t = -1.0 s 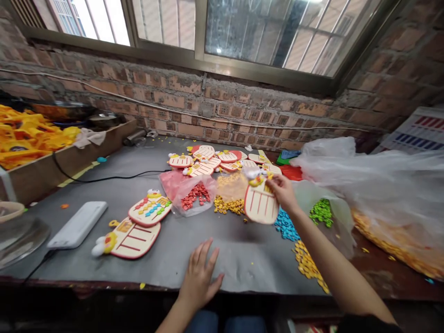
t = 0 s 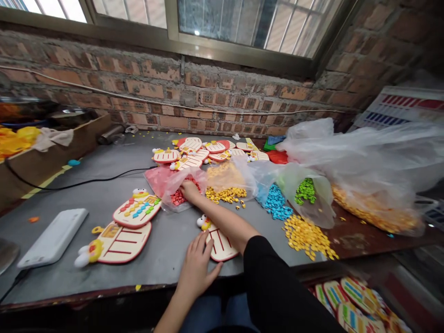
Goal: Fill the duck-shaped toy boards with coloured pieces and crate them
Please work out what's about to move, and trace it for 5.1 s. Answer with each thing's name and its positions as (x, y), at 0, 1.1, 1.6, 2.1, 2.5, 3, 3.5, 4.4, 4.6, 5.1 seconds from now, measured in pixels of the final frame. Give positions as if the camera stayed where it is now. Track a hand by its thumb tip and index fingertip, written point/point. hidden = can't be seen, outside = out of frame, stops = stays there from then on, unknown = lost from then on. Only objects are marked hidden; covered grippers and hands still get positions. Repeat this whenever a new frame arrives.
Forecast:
small red piece: hidden hidden hidden (232, 228) (228, 228) hidden hidden hidden hidden (218, 258)
small red piece: hidden hidden hidden hidden hidden hidden hidden hidden (230, 222) (213, 235)
left hand: (216, 259)/(215, 240) (219, 262)/(219, 242) (219, 261)/(218, 242) (220, 263)/(216, 239) (219, 261)/(215, 236) (220, 264)/(213, 234) (221, 265)/(215, 234) (219, 261)/(217, 254) (219, 261)/(218, 252) (220, 263)/(217, 237)
right hand: (175, 187)/(177, 186) (230, 216)/(230, 216) (231, 222)/(227, 223) (233, 229)/(232, 233) (229, 228)/(229, 230) (214, 244)/(215, 248) (241, 215)/(237, 212) (230, 221)/(227, 222) (232, 223)/(229, 225) (216, 233)/(209, 225)

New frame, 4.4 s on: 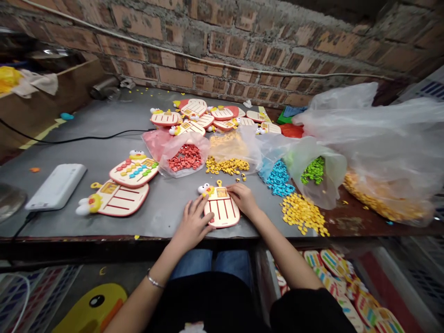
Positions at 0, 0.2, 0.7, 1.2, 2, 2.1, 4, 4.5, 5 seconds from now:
small red piece: hidden (228, 192) (209, 202) (212, 218) stops
small red piece: hidden hidden hidden hidden (226, 200) (223, 199) (214, 213) stops
left hand: (212, 224)/(211, 219) (212, 225)/(212, 217) (213, 226)/(212, 204) (213, 226)/(213, 215) (214, 228)/(212, 215) (213, 228)/(212, 215) (215, 228)/(212, 205) stops
right hand: (227, 191)/(225, 192) (229, 193)/(226, 195) (212, 201)/(205, 192) (238, 197)/(233, 197) (229, 201)/(227, 182) (225, 201)/(223, 180) unknown

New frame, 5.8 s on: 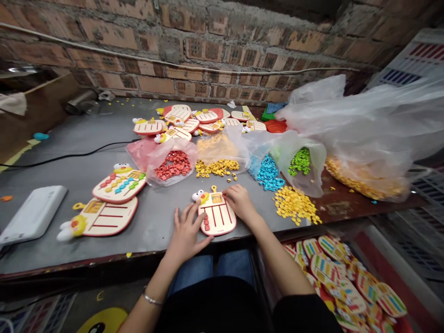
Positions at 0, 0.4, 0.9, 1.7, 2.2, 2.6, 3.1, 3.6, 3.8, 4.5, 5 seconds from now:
small yellow piece: hidden hidden (225, 176) (224, 196) (217, 206) (215, 229) stops
small yellow piece: hidden hidden hidden hidden hidden (232, 181) (231, 194) (226, 201) (221, 205) (214, 223) (214, 223)
small yellow piece: hidden hidden hidden hidden hidden hidden hidden hidden hidden (228, 182) (225, 195)
left hand: (209, 233)/(207, 216) (210, 235)/(208, 217) (209, 235)/(208, 213) (216, 232)/(211, 207) (217, 234)/(211, 208) stops
right hand: (223, 195)/(221, 197) (219, 205)/(217, 207) (222, 180)/(221, 179) (225, 197)/(223, 199) (219, 209)/(216, 203) (231, 187)/(229, 184) (230, 194)/(227, 192) (227, 203)/(225, 206) (223, 208)/(218, 202) (226, 187)/(224, 184) (226, 195)/(224, 198)

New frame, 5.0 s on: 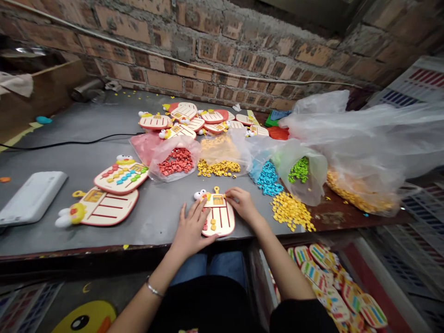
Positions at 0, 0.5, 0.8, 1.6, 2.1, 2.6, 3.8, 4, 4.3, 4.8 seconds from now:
small yellow piece: (225, 195) (215, 206) (213, 217) (213, 217) (213, 217) (213, 217) hidden hidden hidden hidden
left hand: (215, 232)/(211, 210) (215, 232)/(210, 205) (214, 233)/(211, 206) (214, 232)/(212, 208) (215, 232)/(212, 208) (214, 232)/(211, 204) (220, 233)/(218, 207) stops
right hand: (226, 196)/(225, 198) (218, 209)/(218, 204) (226, 191)/(226, 187) (229, 192)/(226, 193) (227, 202)/(223, 204) (218, 211)/(216, 211) (227, 200)/(225, 203) (227, 207)/(224, 208) (220, 212)/(218, 209) (263, 192)/(260, 189)

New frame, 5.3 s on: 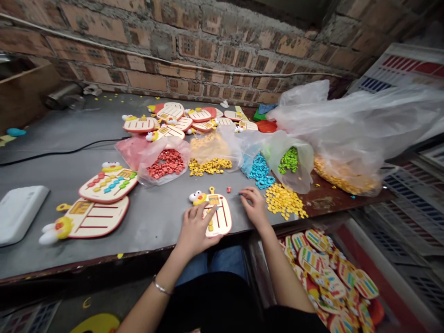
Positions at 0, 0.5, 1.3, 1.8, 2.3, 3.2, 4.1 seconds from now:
small blue piece: (240, 193) (221, 197) (219, 223) stops
small blue piece: hidden hidden (223, 187) (220, 198) (217, 213) (218, 218) (218, 218)
left hand: (217, 233)/(216, 206) (218, 236)/(220, 218) (217, 235)/(217, 215) (218, 235)/(218, 219) (217, 235)/(215, 211) stops
right hand: (243, 196)/(238, 195) (223, 198)/(220, 199) (225, 189)/(221, 187) (221, 200)/(220, 203) (218, 214)/(216, 204) (244, 190)/(242, 189) (223, 206)/(220, 209)

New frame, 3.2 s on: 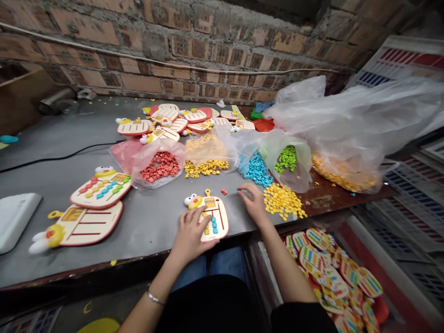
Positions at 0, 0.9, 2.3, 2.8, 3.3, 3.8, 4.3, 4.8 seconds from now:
right hand: (240, 191)/(238, 191) (218, 208)/(216, 212) (274, 162)/(282, 157) unknown

